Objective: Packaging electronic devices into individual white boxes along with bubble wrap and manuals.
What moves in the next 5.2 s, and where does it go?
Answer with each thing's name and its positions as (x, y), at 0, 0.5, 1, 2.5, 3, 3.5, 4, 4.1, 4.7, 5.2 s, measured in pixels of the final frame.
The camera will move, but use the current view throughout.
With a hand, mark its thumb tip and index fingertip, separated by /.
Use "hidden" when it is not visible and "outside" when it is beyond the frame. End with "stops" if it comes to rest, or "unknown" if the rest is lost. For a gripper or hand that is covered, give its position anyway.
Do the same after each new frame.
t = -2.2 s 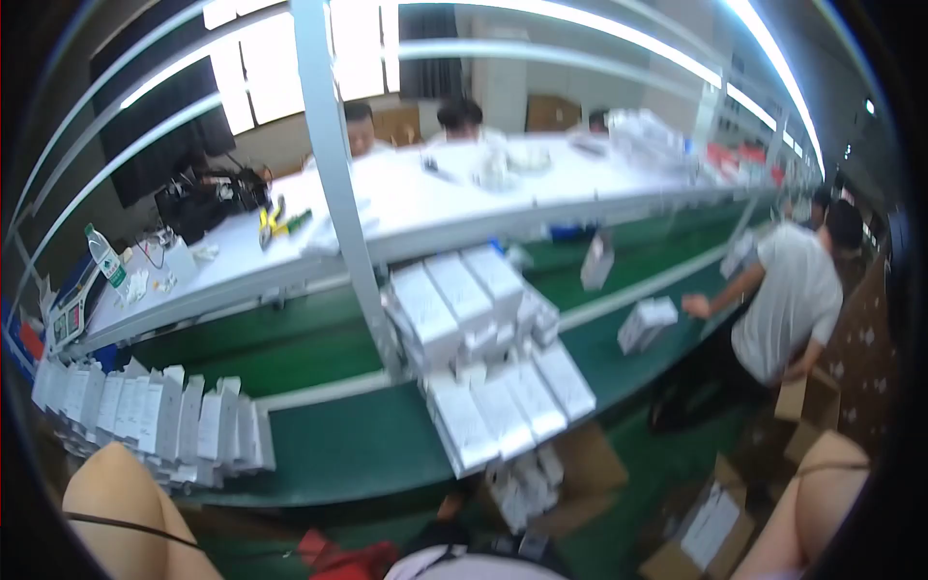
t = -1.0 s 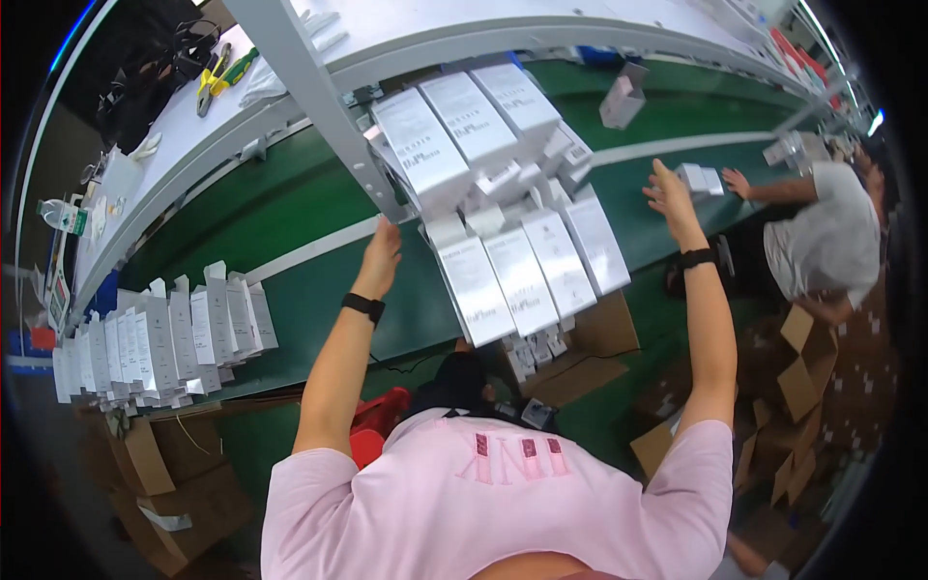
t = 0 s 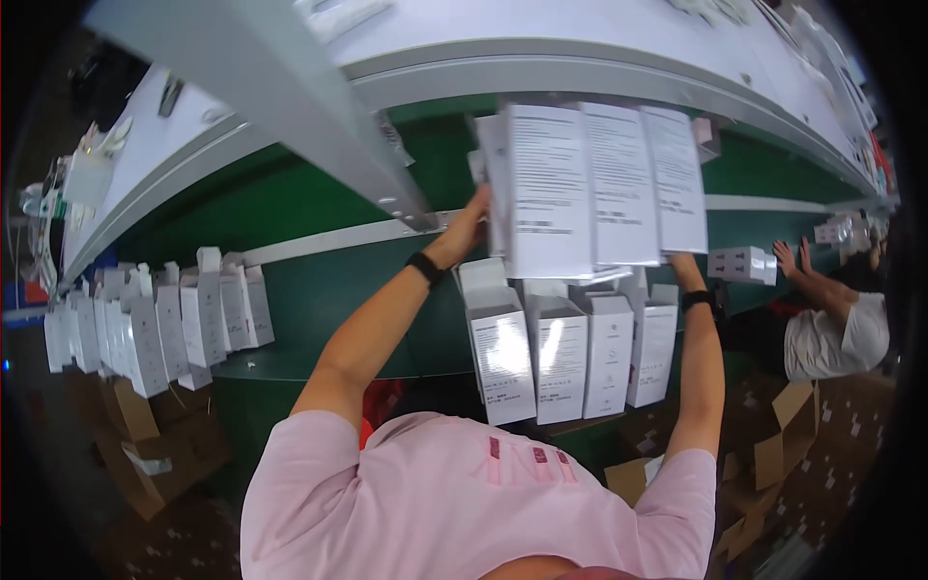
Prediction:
bubble-wrapped blue device: hidden (359, 143) (355, 150) (533, 501) (389, 508) (205, 429) (208, 377) (207, 379) (316, 386) (508, 430)
white product box: (548, 191) (565, 186) (565, 186) (565, 186) (565, 186) (565, 186) (565, 186) (565, 186) (565, 186) (569, 180)
left hand: (492, 191)/(508, 194) (399, 261)/(397, 241) (365, 133)/(335, 105) (437, 415)/(473, 400) (345, 425)/(400, 384) (233, 365)/(292, 342) (308, 358)/(335, 395) (304, 360)/(330, 398) (336, 352)/(380, 380) (574, 229)/(519, 138)
right hand: (669, 235)/(664, 231) (724, 292)/(730, 274) (624, 488)/(642, 462) (544, 491)/(549, 494) (443, 487)/(446, 467) (276, 430)/(255, 391) (220, 366)/(206, 332) (218, 368)/(204, 330) (329, 383)/(351, 301) (586, 386)/(577, 370)

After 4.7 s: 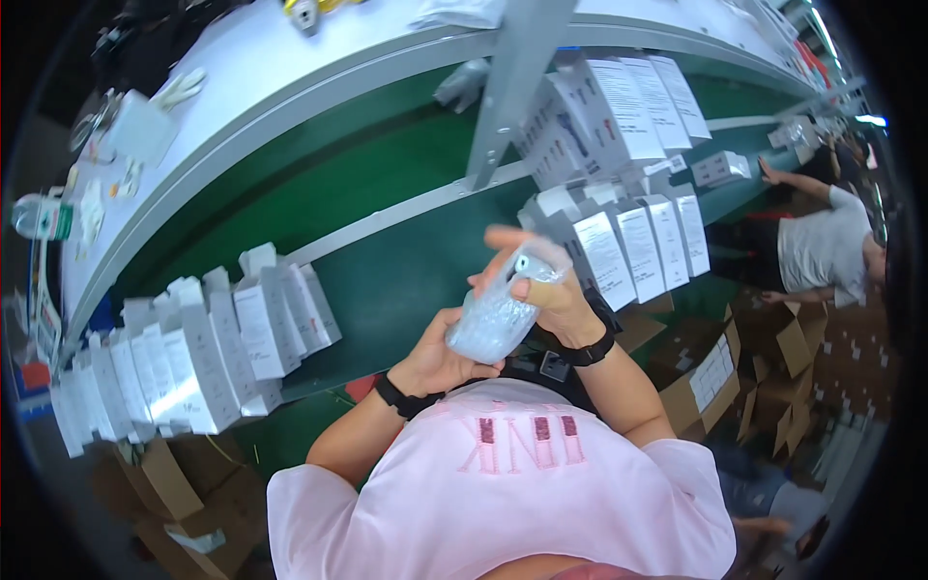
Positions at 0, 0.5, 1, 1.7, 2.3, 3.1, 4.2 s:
bubble-wrapped blue device: (508, 302) (638, 305) (602, 220) (642, 306) (545, 331) (501, 317) (505, 249)
white product box: (621, 110) (622, 113) (591, 101) (564, 215) (495, 284) (400, 226) (457, 305)
left hand: (456, 305)/(503, 320) (646, 138)/(580, 89) (602, 116)/(584, 112) (530, 243)/(539, 205) (488, 348)/(471, 267) (457, 250)/(451, 228) (432, 278)/(445, 282)
right hand: (522, 292)/(497, 226) (680, 247)/(665, 243) (642, 176)/(634, 158) (677, 234)/(653, 236) (520, 280)/(515, 297) (472, 276)/(468, 272) (522, 193)/(513, 185)

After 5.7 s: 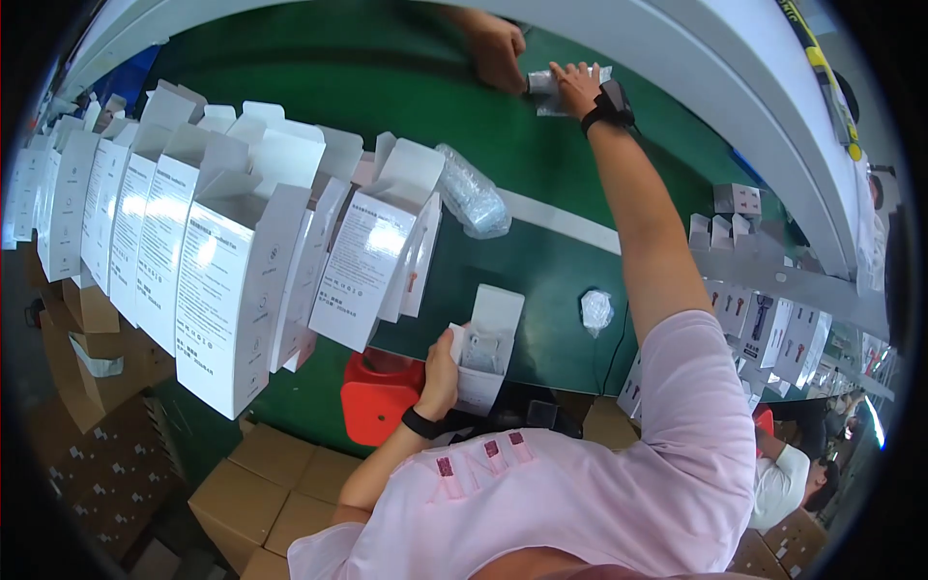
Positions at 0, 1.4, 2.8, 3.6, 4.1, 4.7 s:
bubble-wrapped blue device: (483, 349) (594, 353) (653, 384) hidden hidden hidden
white product box: (481, 362) (581, 351) (625, 393) (612, 468) stops
bubble-wrapped blue device: (563, 90) (528, 278) stops
small white wrapped accessory: (596, 310) (717, 340) hidden hidden hidden hidden
left hand: (444, 332)/(466, 330) (565, 320)/(584, 312) (639, 343)/(660, 340) (619, 475)/(642, 422) (623, 471)/(637, 407) (615, 466)/(641, 407)
right hand: (554, 94)/(549, 69) (722, 345)/(725, 333) (723, 447)/(760, 399) (656, 465)/(665, 423) (656, 460)/(654, 440) (657, 447)/(658, 428)

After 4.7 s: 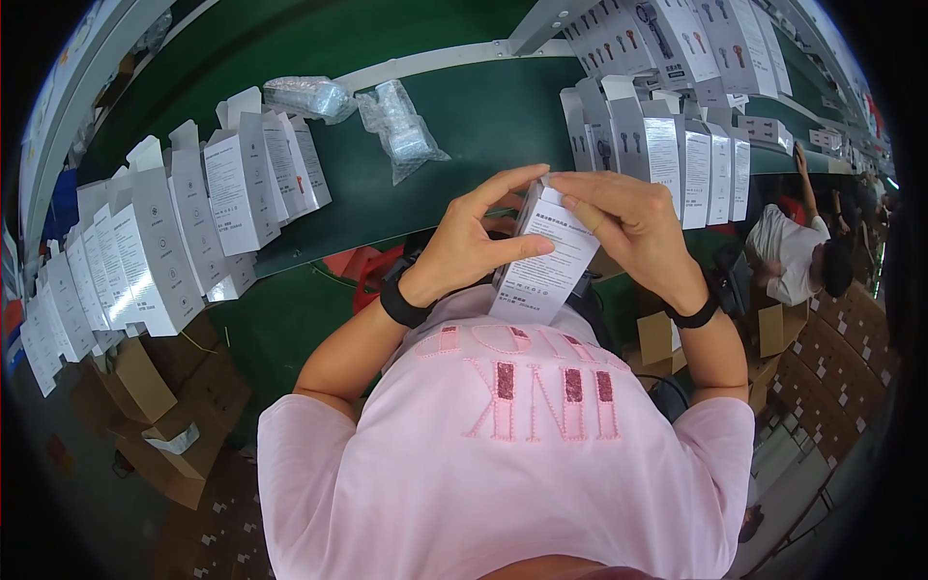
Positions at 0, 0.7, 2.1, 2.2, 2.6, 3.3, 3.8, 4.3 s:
tall stack of white boxes: (679, 46) (679, 46) (679, 46) (679, 46) (679, 46) (655, 37) (597, 20) (642, 21)
white product box: (545, 254) (541, 192) (746, 147) stops
white product box with open flap: hidden outside (465, 89) (450, 93) stops
left hand: (546, 252)/(542, 172) (528, 144)/(528, 78) (510, 119)/(461, 95) (575, 109)/(533, 75) (548, 21)/(539, 32) (543, 22)/(554, 32) (545, 19)/(550, 27) unknown
right hand: (576, 206)/(559, 181) (561, 191)/(577, 121) (755, 144)/(768, 149) (763, 142)/(780, 148) (755, 77)/(748, 63) (714, 54)/(695, 43) (718, 12)/(719, 7) (683, 2)/outside

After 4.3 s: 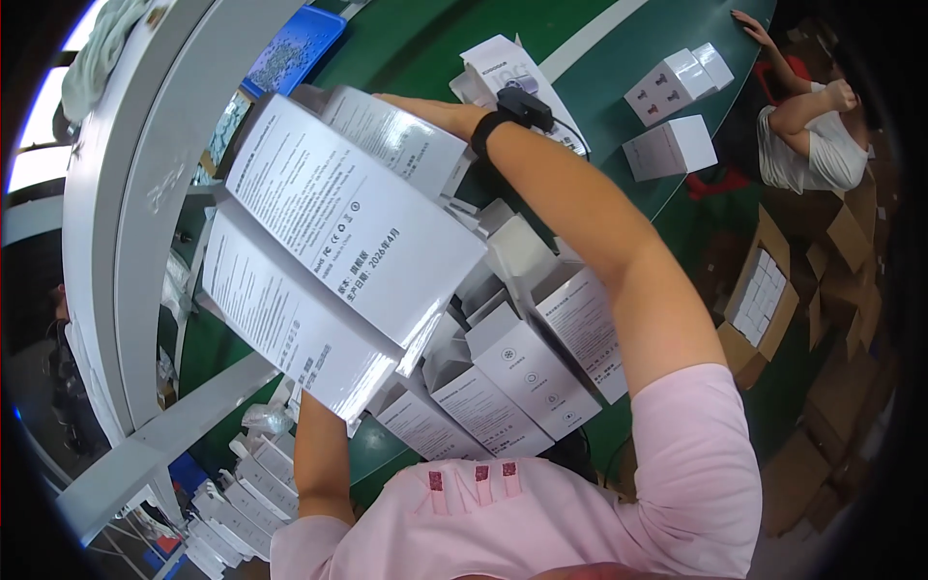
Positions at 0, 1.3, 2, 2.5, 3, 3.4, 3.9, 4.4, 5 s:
tall stack of white boxes: (341, 239) (358, 288) (374, 320) (374, 320) (374, 320) (374, 320) (374, 320) (399, 213) (507, 251)
bunch of open white boxes: (500, 362) (500, 362) (511, 383) (572, 403) (627, 342) (572, 293) (550, 346) stops
right hand: (372, 101)/(359, 121) (531, 228)/(523, 188) (575, 300)/(549, 299) (623, 361)/(600, 345) (660, 309)/(645, 311) (613, 262)/(603, 262) (662, 284)/(643, 274) (509, 91)/(488, 84) (479, 88)/(463, 93)

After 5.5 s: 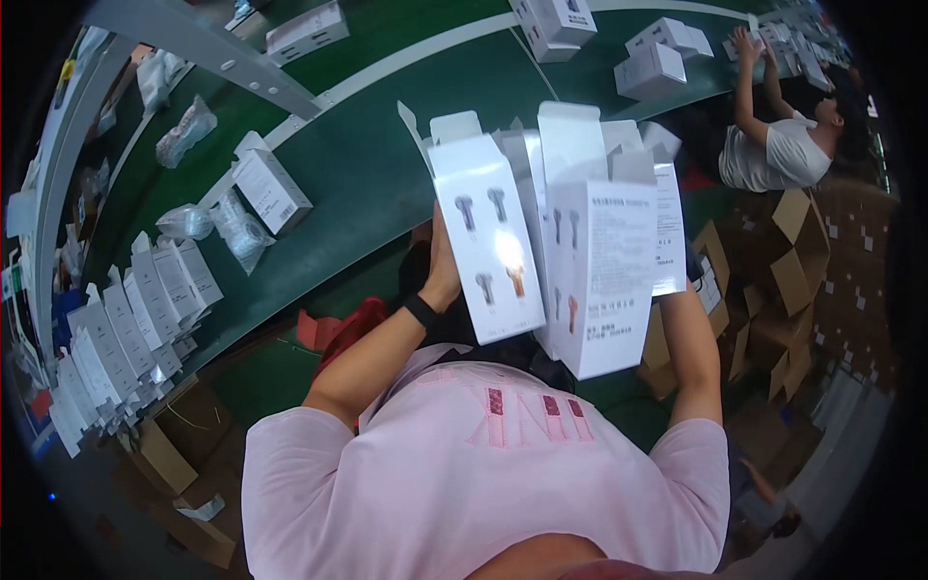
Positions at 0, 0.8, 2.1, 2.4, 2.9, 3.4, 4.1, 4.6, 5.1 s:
tall stack of white boxes: (558, 239) (551, 226) (572, 193) (555, 204) stops
pair of white product boxes: (552, 26) (552, 26) (552, 26) (552, 26) (552, 26) (555, 5) (698, 261) (797, 537) hidden
left hand: (457, 229)/(468, 226) (484, 219)/(488, 219) (504, 289)/(504, 263) (464, 274)/(463, 255) (445, 278)/(444, 256) (345, 282)/(334, 263) (487, 317)/(488, 291) (511, 344)/(512, 319) (445, 321)/(447, 294)
right hand: (646, 190)/(629, 185) (602, 217)/(591, 217) (594, 155)/(586, 160) (612, 147)/(606, 165) (584, 82)/(634, 69) (548, 32)/(602, 33) (701, 331)/(729, 312) (782, 536)/(793, 538) unknown

